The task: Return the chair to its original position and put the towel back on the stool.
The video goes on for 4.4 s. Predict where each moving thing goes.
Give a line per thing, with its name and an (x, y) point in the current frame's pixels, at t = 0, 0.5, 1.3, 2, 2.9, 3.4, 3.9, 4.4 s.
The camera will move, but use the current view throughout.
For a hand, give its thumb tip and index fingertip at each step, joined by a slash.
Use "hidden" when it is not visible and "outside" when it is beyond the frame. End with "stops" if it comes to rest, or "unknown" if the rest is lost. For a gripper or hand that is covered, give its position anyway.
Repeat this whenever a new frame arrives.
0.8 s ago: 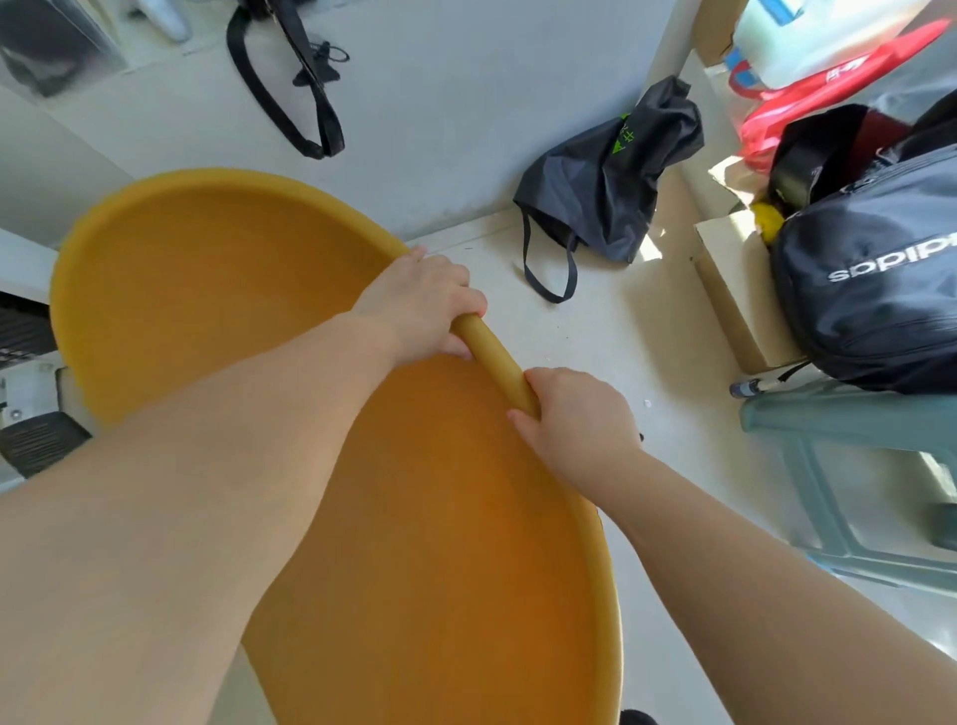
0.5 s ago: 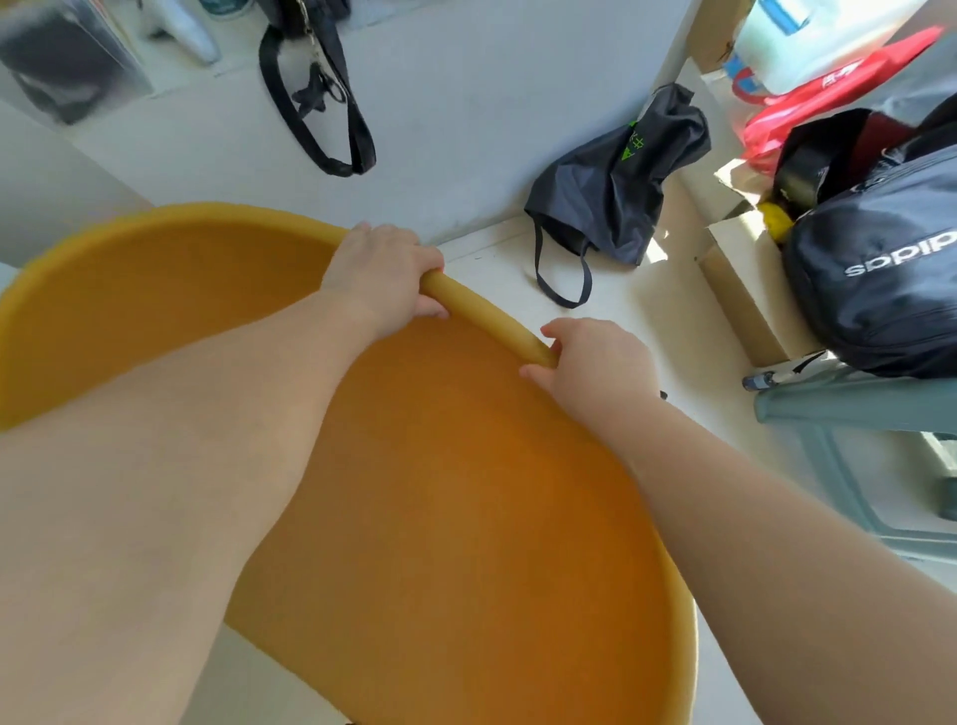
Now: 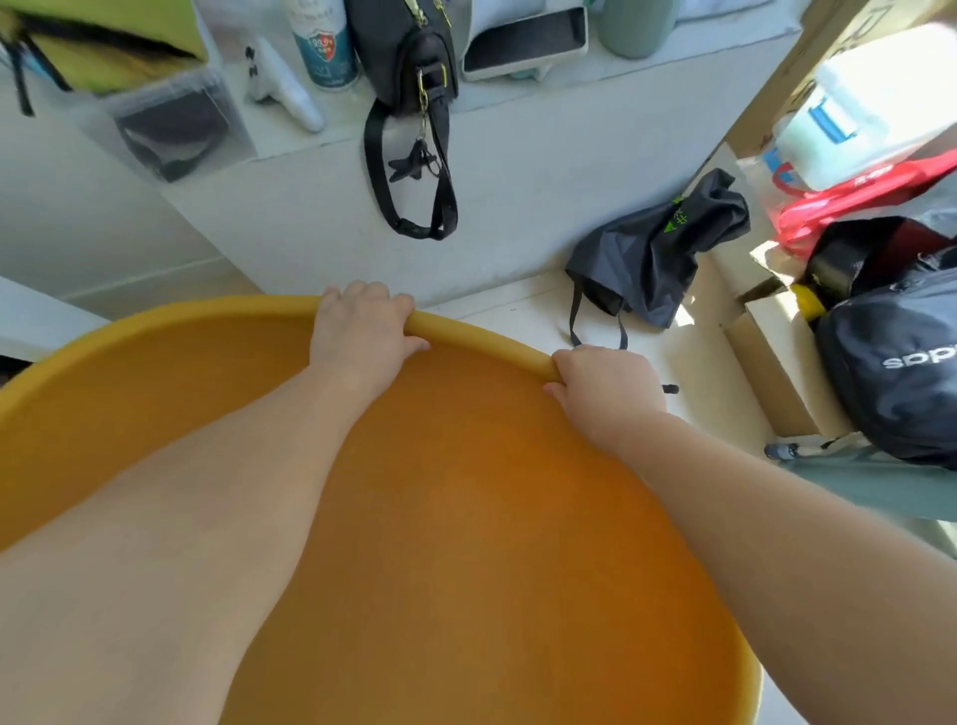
yellow plastic chair: (419, 531) (429, 475) (402, 385) (426, 289) stops
small brown towel: hidden (583, 262) (502, 114) (717, 320) outside outside outside outside
left hand: (431, 334)/(402, 316) (362, 266)/(332, 253) (329, 208)/(276, 138) (620, 236)/(632, 243) (814, 363)/(769, 391) outside outside outside
right hand: (545, 376)/(565, 376) (498, 266)/(493, 256) (481, 155)/(453, 143) (657, 206)/(637, 164) outside outside outside outside

